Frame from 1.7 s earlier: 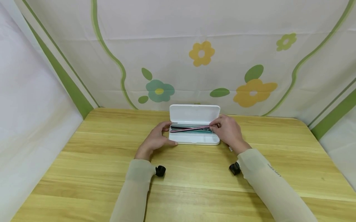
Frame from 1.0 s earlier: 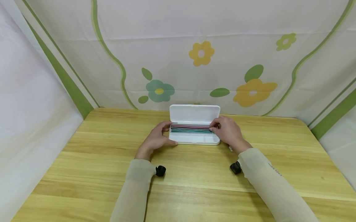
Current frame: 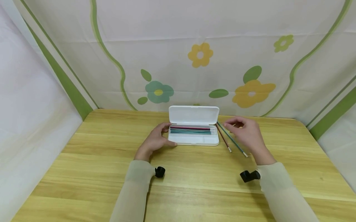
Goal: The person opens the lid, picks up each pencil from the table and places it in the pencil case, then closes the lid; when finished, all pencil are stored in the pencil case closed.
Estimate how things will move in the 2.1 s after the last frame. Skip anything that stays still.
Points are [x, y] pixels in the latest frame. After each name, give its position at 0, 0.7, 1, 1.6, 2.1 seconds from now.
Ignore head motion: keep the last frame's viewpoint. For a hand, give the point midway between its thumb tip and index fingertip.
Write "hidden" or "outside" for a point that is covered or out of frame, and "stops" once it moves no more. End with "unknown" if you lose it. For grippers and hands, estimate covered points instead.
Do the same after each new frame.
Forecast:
right hand: [225, 125] [246, 128] [248, 133] [244, 141] [239, 147]

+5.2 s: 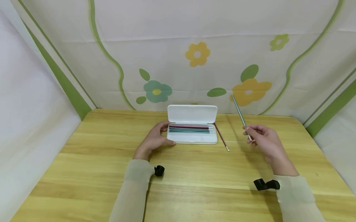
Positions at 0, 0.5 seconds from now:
green striped pencil: [242, 118] [228, 108]
right hand: [246, 128] [239, 118]

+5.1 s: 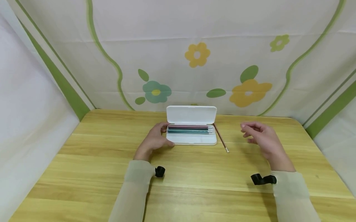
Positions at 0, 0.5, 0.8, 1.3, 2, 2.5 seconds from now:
red striped pencil: [221, 138] [221, 138] [220, 139] [219, 138] [230, 131] [249, 115]
right hand: [241, 127] [227, 142] [221, 146] [222, 147] [233, 144] [249, 130]

